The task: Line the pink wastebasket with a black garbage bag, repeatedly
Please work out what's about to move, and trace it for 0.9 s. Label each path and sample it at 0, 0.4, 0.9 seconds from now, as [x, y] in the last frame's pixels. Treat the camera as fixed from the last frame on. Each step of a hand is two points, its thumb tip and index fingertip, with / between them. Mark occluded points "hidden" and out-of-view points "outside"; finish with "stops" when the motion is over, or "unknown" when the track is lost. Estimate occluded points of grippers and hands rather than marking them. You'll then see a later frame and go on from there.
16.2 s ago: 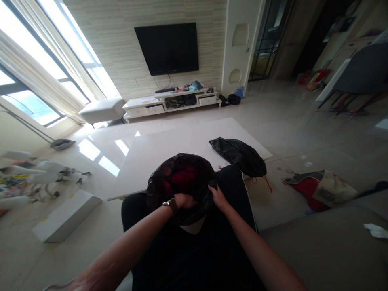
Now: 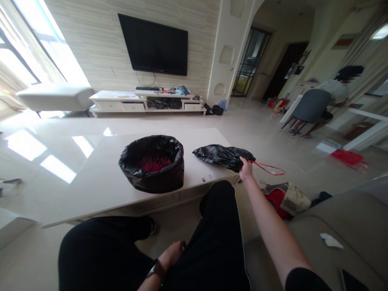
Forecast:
black garbage bag with red drawstring: [223, 157] [212, 168] [212, 167]
left hand: [188, 254]/[189, 250] [190, 232]/[197, 224] [198, 202]/[202, 183]
right hand: [240, 158]/[240, 156] [213, 178]/[211, 168] [216, 184]/[212, 175]

